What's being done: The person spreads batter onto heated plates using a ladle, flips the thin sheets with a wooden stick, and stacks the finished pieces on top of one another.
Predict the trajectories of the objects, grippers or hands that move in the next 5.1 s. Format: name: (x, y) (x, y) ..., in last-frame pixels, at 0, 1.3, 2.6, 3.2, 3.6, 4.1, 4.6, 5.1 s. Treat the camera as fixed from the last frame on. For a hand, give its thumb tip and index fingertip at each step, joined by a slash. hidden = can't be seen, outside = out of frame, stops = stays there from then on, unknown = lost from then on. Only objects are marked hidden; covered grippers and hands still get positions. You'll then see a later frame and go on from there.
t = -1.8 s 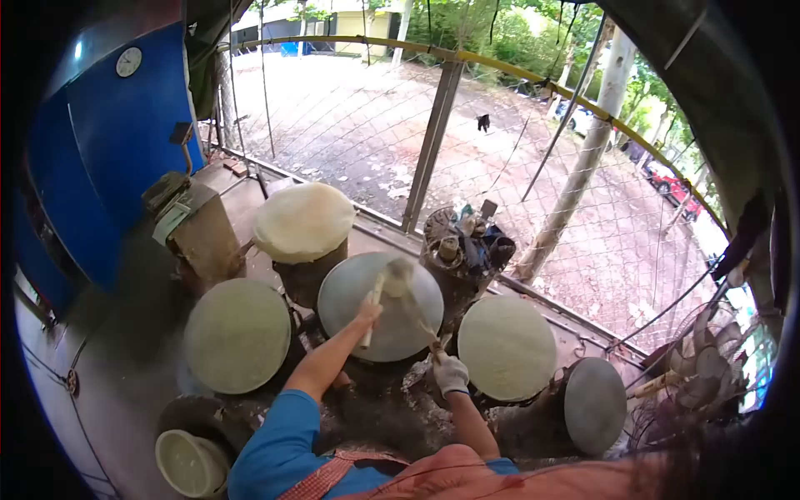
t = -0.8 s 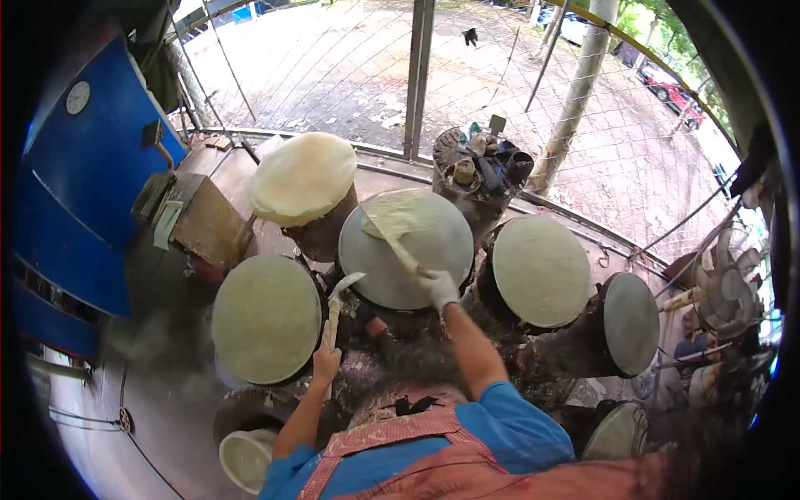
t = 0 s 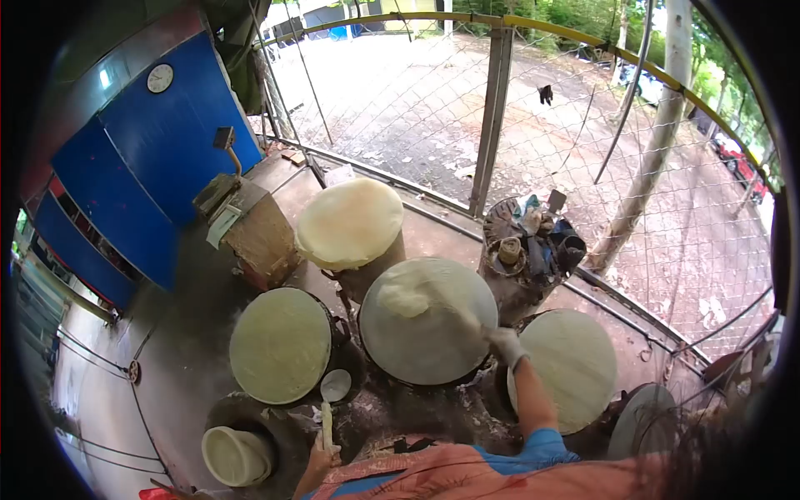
metal ladle with wooden handle: (328, 410) (320, 449) (278, 446) (332, 434) (329, 436) (312, 433) (321, 422) (350, 365)
long flat wooden stick: (460, 312) (421, 307) (453, 369) (473, 387) (463, 344) (479, 324) (427, 356) (477, 345)
left hand: (340, 445)/(328, 424) (335, 477)/(327, 465) (273, 481)/(282, 464) (327, 466)/(329, 455) (326, 466)/(329, 456) (309, 459)/(304, 459) (314, 447)/(311, 448) (350, 388)/(349, 381)
right hand: (478, 339)/(475, 335) (471, 324)/(465, 323) (446, 410)/(449, 413) (467, 411)/(472, 407) (473, 363)/(480, 359) (479, 355)/(480, 357) (441, 400)/(444, 394) (483, 389)/(487, 383)

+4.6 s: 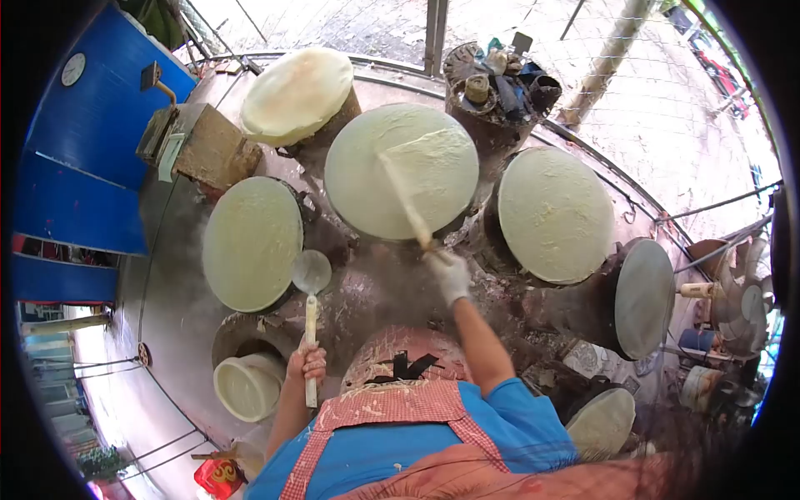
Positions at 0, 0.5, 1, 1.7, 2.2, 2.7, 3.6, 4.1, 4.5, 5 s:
metal ladle with wooden handle: (311, 310) (326, 233) (369, 223) (438, 340) (525, 384) (551, 391) (546, 406) (383, 445) (250, 446) (245, 436)
long flat wooden stick: (408, 206) (461, 185) (420, 243) (512, 332) (593, 392) hidden outside (502, 334) (249, 416) (266, 430)
thin round pancake sheet: (601, 425) (601, 425) (601, 425) (601, 425) (593, 434) (645, 467) (629, 476) hidden hidden hidden
left hand: (312, 342)/(308, 345) (332, 260)/(328, 252) (380, 244)/(372, 249) (413, 354)/(435, 355) (504, 385)/(495, 392) (533, 394)/(532, 402) (527, 415)/(516, 426) (386, 454)/(387, 454) (268, 461)/(262, 450) (248, 434)/(248, 443)
right hand: (434, 253)/(435, 247) (477, 234)/(480, 227) (442, 285)/(443, 275) (501, 393)/(511, 395) (573, 441)/(578, 442) outside (609, 498)/outside (539, 375)/(538, 366) (280, 419)/(278, 404) (287, 441)/(295, 428)

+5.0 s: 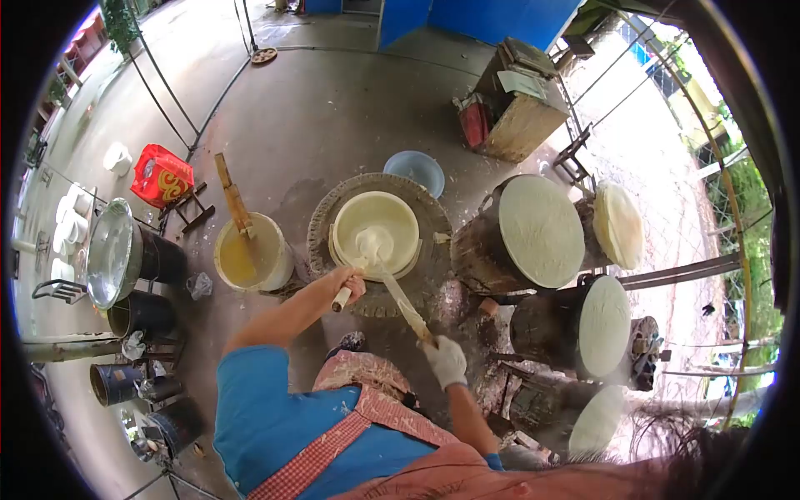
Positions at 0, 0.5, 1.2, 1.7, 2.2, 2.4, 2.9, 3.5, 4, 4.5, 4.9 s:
metal ladle with wooden handle: (360, 267) (399, 12) (542, 388) outside outside outside outside (522, 496) (515, 479) (520, 474) (516, 457)
long flat wooden stick: (404, 304) (543, 134) (511, 423) outside outside outside outside outside outside outside outside
left hand: (363, 271)/(351, 275) (370, 128)/(372, 102) (528, 383)/(523, 384) outside outside outside (516, 487)/(519, 497) (511, 490)/(517, 489) (504, 478)/(512, 473) (505, 476)/(513, 469) (502, 460)/(506, 451)
right hand: (424, 341)/(435, 341) (540, 265)/(552, 250) (475, 460)/(477, 454) outside outside outside outside outside outside outside outside

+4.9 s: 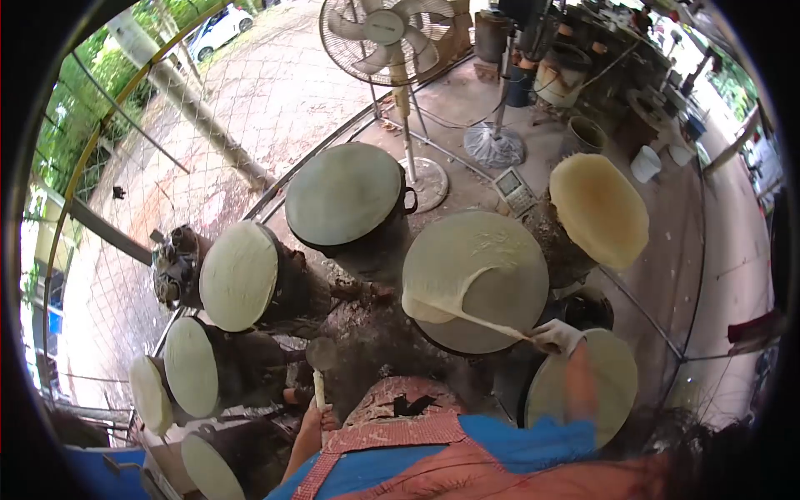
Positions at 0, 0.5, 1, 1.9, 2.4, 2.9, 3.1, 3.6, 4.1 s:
metal ladle with wooden handle: (319, 381) (301, 378) (290, 374) (337, 377) (329, 378) (310, 368) (315, 364) (391, 308) (368, 352)
long flat wooden stick: (475, 320) (511, 372) (464, 371) (472, 346) (512, 309) (484, 339) (521, 304) (508, 337) (438, 346)
left hand: (330, 407)/(325, 393) (305, 397)/(299, 399) (281, 400)/(290, 385) (321, 407)/(330, 398) (323, 401)/(325, 402) (302, 387)/(291, 393) (306, 379)/(296, 388) (393, 331)/(385, 329) (368, 373)/(370, 365)
right hand: (529, 332)/(525, 333) (547, 416)/(543, 410) (445, 408)/(453, 409) (477, 383)/(483, 384) (508, 332)/(509, 330) (481, 371)/(486, 368) (516, 344)/(520, 343) (503, 388)/(510, 389) (438, 415)/(448, 412)

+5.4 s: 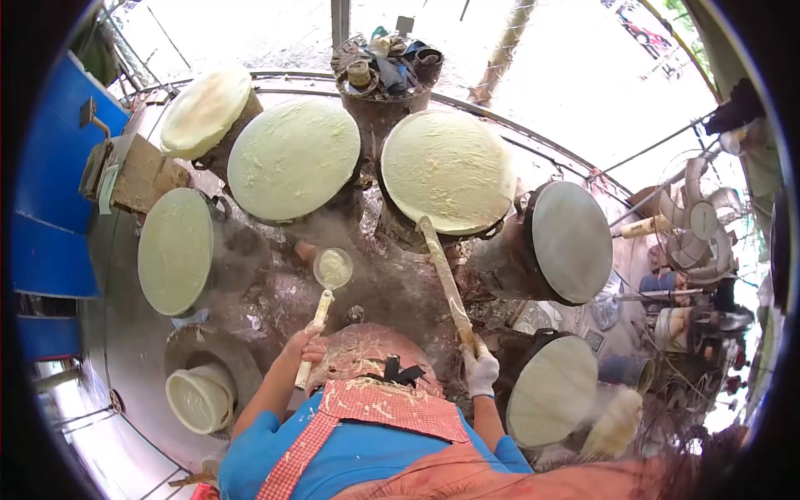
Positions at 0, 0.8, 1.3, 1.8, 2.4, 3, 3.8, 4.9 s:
metal ladle with wooden handle: (324, 304) (307, 279) (341, 286) (471, 336) (471, 352) (319, 407) (207, 437) (132, 424)
long flat wooden stick: (446, 284) (356, 167) (670, 182) (656, 388) (605, 491) (444, 268) (204, 416) (179, 400)
thin round pancake sheet: (448, 171) (451, 167) (564, 173) (652, 405) (611, 431) stops
left hand: (318, 327)/(325, 318) (293, 303)/(293, 302) (333, 303)/(326, 305) (455, 353)/(447, 353) (455, 361)/(445, 364) (322, 421)/(328, 425) (216, 437)/(218, 442) (132, 436)/(140, 447)
right hand: (463, 346)/(477, 335) (425, 197)/(428, 191) (621, 200)/(617, 201) (650, 442)/(650, 439) (588, 471)/(582, 475) (471, 321)/(469, 310) (214, 415)/(217, 400) (224, 410)/(227, 400)

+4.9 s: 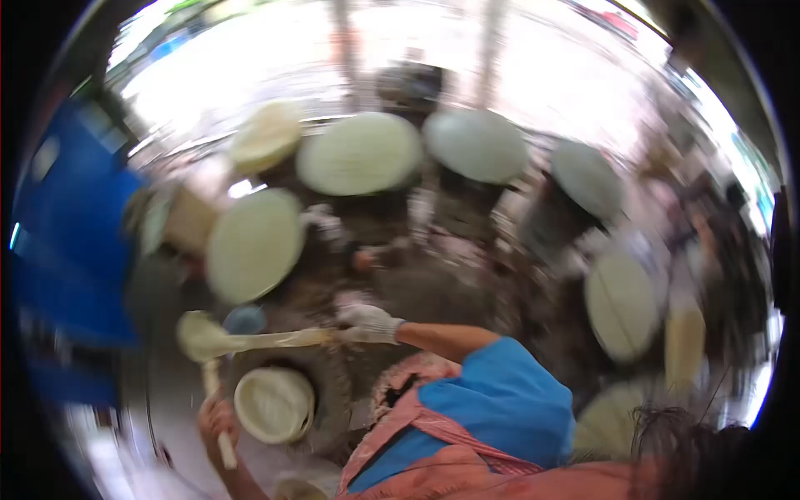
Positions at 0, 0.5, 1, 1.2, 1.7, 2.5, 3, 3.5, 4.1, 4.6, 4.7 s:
metal ladle with wooden handle: (210, 372) (501, 207) (606, 163) (593, 166) (594, 118) (535, 153) (532, 139) (528, 155) (506, 163) (502, 167) (499, 166)
long flat wooden stick: (281, 339) (532, 251) (620, 218) (621, 197) (614, 182) (591, 156) (622, 200) (600, 174) (608, 178) (601, 170) (582, 169)
left hand: (206, 391)/(216, 402) (490, 210)/(503, 211) (600, 173)/(602, 169) (586, 174)/(590, 167) (580, 132)/(585, 120) (516, 166)/(523, 154) (527, 160)/(524, 148) (529, 173)/(518, 167) (513, 183)/(500, 174) (510, 187)/(497, 179) (506, 186)/(495, 178)
right hand: (338, 336)/(339, 331) (560, 290)/(562, 288) (621, 247)/(624, 250) (618, 228)/(620, 231) (610, 193)/(610, 198) (592, 180)/(594, 186) (613, 203)/(610, 204) (612, 196)/(608, 198) (616, 191)/(613, 192) (613, 190)/(609, 191) (607, 190)/(604, 192)

